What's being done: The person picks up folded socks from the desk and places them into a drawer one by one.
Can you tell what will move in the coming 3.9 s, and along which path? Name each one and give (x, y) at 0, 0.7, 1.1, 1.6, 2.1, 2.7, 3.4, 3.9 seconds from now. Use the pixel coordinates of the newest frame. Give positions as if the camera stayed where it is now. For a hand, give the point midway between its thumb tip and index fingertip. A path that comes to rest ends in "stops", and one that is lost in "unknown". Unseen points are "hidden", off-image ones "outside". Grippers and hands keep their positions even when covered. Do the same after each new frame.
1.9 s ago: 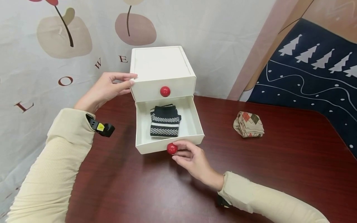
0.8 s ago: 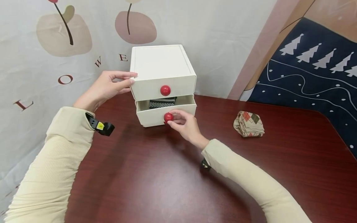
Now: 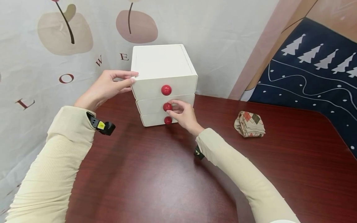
white drawer with red knob: (166, 119) (166, 119) (166, 119) (166, 119) (167, 124) (171, 135) (172, 139) (173, 138)
right hand: (162, 107) (165, 116) (162, 120) (162, 120) (164, 129) (169, 149) (173, 159) (180, 161)

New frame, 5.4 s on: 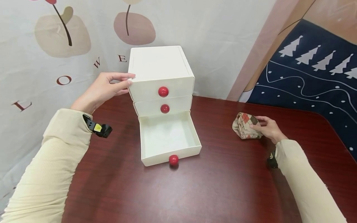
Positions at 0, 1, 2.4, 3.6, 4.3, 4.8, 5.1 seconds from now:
folded beige argyle socks: (247, 126) (247, 126) (237, 129) (178, 130) (166, 130) (164, 132) (163, 133)
right hand: (249, 121) (247, 124) (236, 124) (179, 123) (168, 125) (169, 124) (169, 120)

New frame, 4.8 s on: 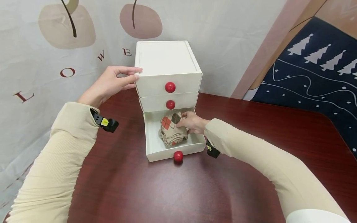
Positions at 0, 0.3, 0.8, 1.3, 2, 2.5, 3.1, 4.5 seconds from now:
white drawer with red knob: (174, 137) (174, 137) (174, 137) (174, 137) (174, 137) (174, 137) (172, 132) (168, 116)
right hand: (173, 121) (174, 117) (175, 118) (184, 143) (176, 161) (173, 159) (168, 149) (164, 118)

